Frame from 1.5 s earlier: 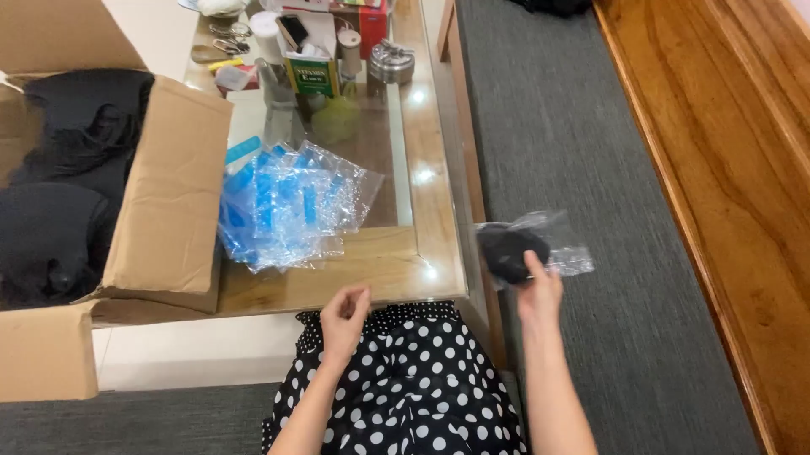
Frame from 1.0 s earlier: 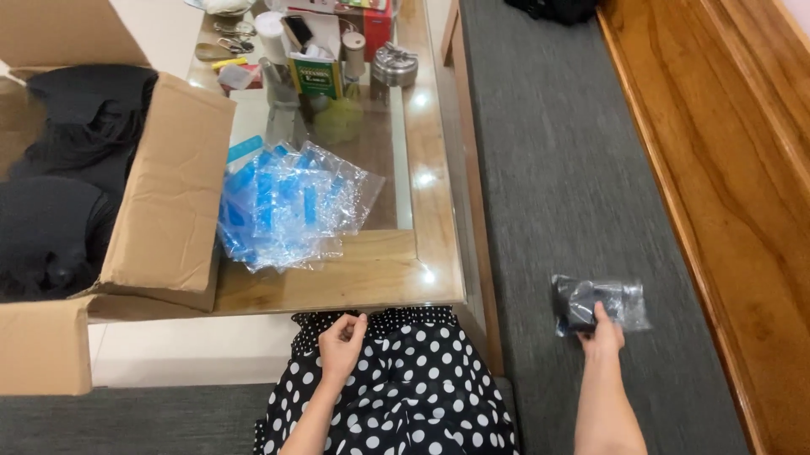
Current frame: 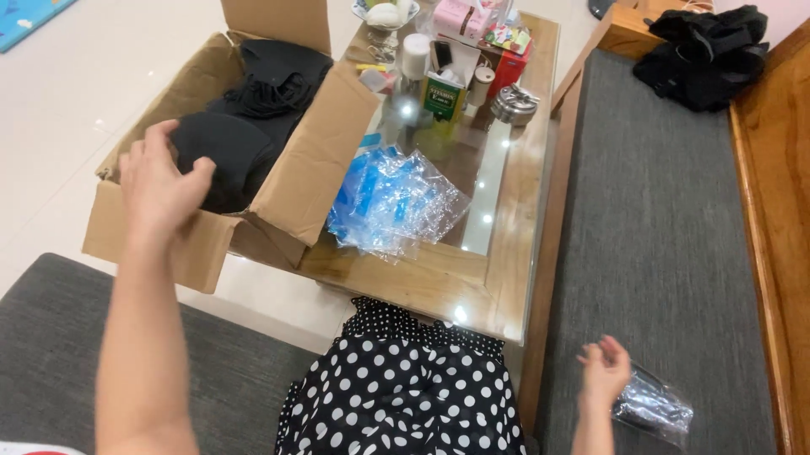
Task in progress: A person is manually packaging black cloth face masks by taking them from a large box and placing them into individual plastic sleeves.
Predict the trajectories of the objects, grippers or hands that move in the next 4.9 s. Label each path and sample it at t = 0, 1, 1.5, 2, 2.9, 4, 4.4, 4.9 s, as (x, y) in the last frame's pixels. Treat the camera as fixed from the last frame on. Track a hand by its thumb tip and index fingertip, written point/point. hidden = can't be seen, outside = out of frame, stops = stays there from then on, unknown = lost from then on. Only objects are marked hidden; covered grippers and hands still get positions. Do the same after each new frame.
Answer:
stack of black face masks: (221, 154) (195, 128) (424, 261) (451, 281) (452, 281) (440, 269) (435, 272) (433, 271)
left hand: (200, 168)/(170, 127) (181, 131)/(163, 101) (413, 272)/(423, 240) (458, 293)/(468, 264) (452, 289)/(464, 259) (457, 272)/(433, 269) (457, 273)/(433, 268) (458, 289)/(433, 273)
right hand: (593, 349)/(607, 338) (557, 365)/(556, 356) (464, 319)/(499, 278) (464, 302)/(474, 276) (458, 295)/(470, 275) (465, 281)/(486, 258) (461, 282)/(472, 270) (476, 276)/(478, 277)

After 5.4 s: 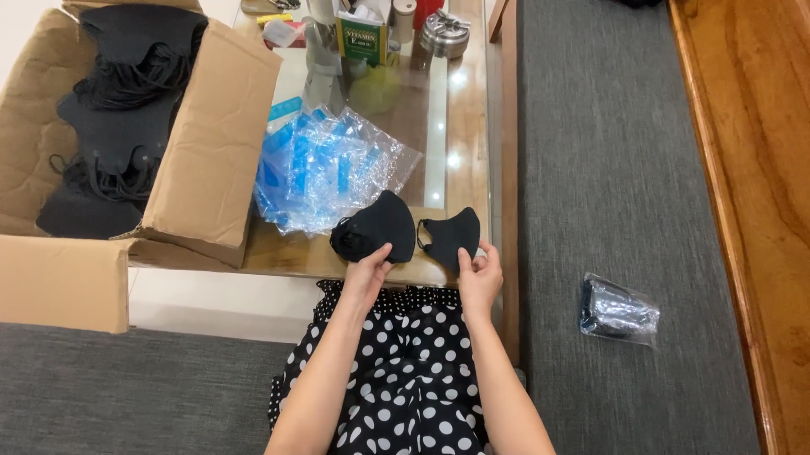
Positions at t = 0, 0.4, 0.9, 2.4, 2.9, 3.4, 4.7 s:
black face mask: hidden hidden hidden (388, 229) (402, 236) (452, 237) (453, 238)
right hand: (465, 252)/(476, 246) (446, 257)/(454, 236) (444, 260)/(450, 245) (399, 254)/(400, 251) (429, 247)/(428, 245) (469, 254)/(473, 251) (468, 257)/(476, 239)

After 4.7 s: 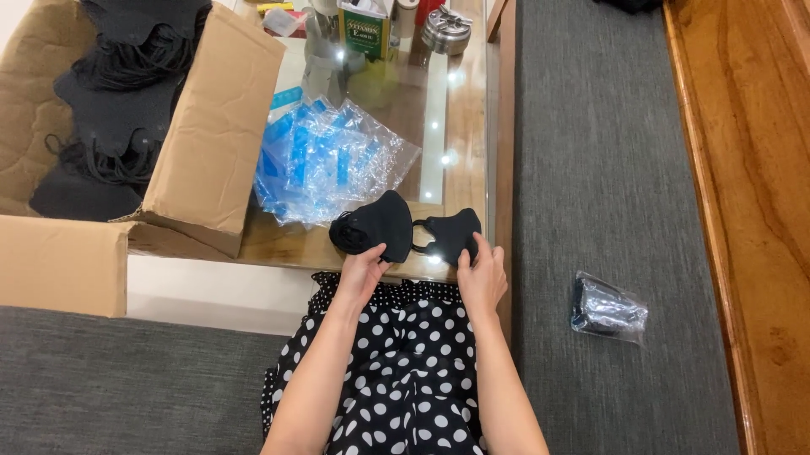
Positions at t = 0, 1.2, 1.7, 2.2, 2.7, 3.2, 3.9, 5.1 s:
black face mask: hidden hidden (395, 223) (413, 233) (457, 236) stops
right hand: (467, 255)/(475, 237) (411, 242)/(413, 225) (402, 246)/(404, 241) (431, 245)/(431, 240) (471, 253)/(478, 245) (467, 258)/(480, 242) (452, 250)/(452, 240) (403, 248)/(408, 237)

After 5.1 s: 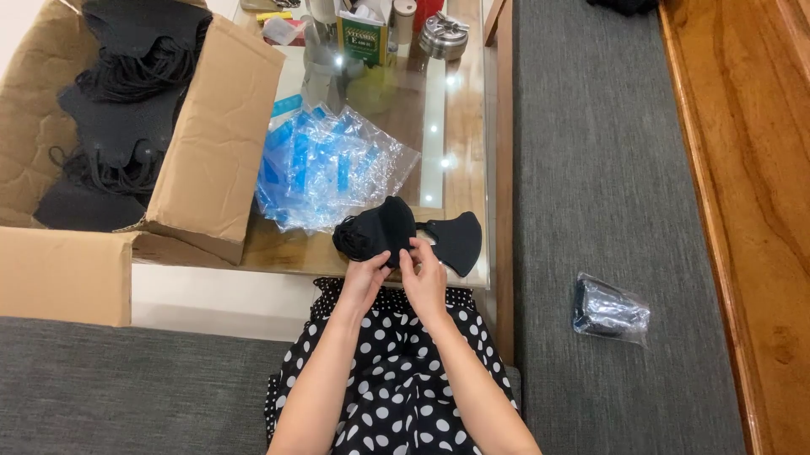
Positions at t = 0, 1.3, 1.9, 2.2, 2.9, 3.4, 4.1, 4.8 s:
black face mask: (395, 227) (457, 239) (457, 239) (458, 238) (457, 240) (457, 240) (457, 240) hidden
black face mask: hidden hidden hidden hidden hidden hidden (393, 227) (457, 239)
right hand: (403, 252)/(407, 242) (481, 255)/(482, 252) (461, 259)/(468, 245) (460, 261)/(467, 246) (417, 249)/(417, 232) (406, 250)/(417, 228) (409, 249)/(411, 241) (471, 255)/(481, 249)

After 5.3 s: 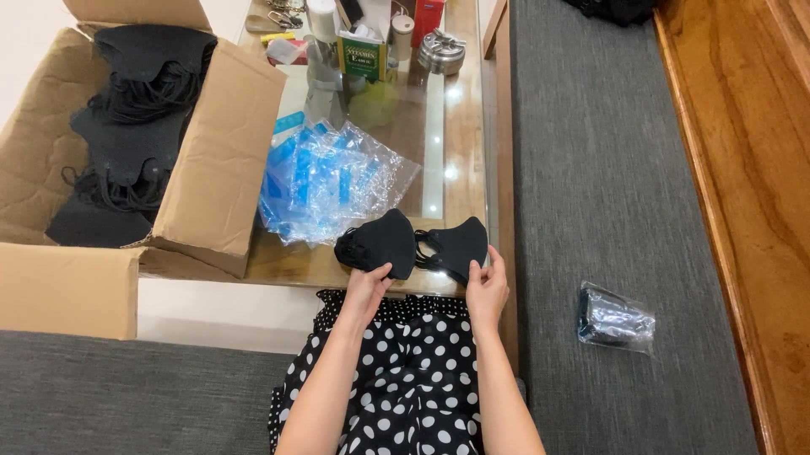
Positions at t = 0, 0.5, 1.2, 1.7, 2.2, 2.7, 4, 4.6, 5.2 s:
black face mask: hidden hidden hidden hidden hidden (396, 236) (458, 245) stops
right hand: (477, 265)/(489, 250) (471, 268)/(480, 253) (472, 267)/(479, 253) (421, 253)/(418, 237) (407, 259)/(417, 236) (404, 263)/(409, 254) (476, 261)/(478, 256) (473, 266)/(485, 253) (470, 267)/(478, 254)

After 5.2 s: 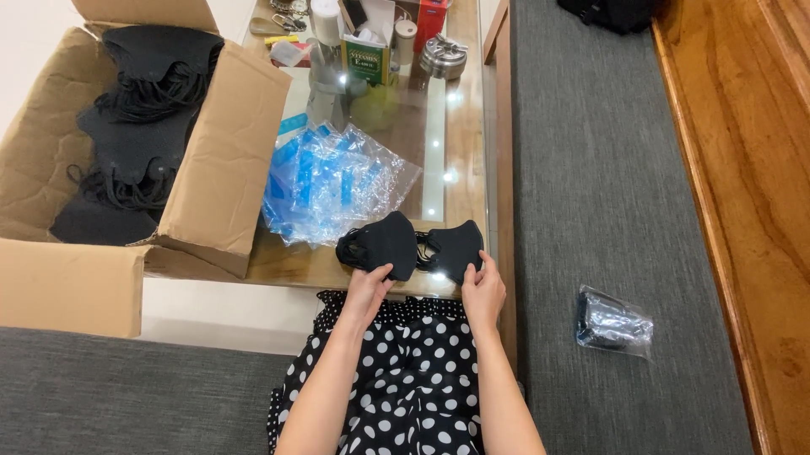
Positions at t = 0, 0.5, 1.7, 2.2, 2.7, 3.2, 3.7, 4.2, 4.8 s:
black face mask: hidden hidden (394, 239) (400, 242) (458, 242) (458, 250) stops
right hand: (471, 268)/(479, 255) (476, 268)/(483, 255) (400, 263)/(402, 256) (419, 262)/(417, 247) (470, 260)/(469, 258) (473, 268)/(488, 256) (469, 273)/(479, 258) (467, 273)/(475, 259) (419, 256)/(418, 241)

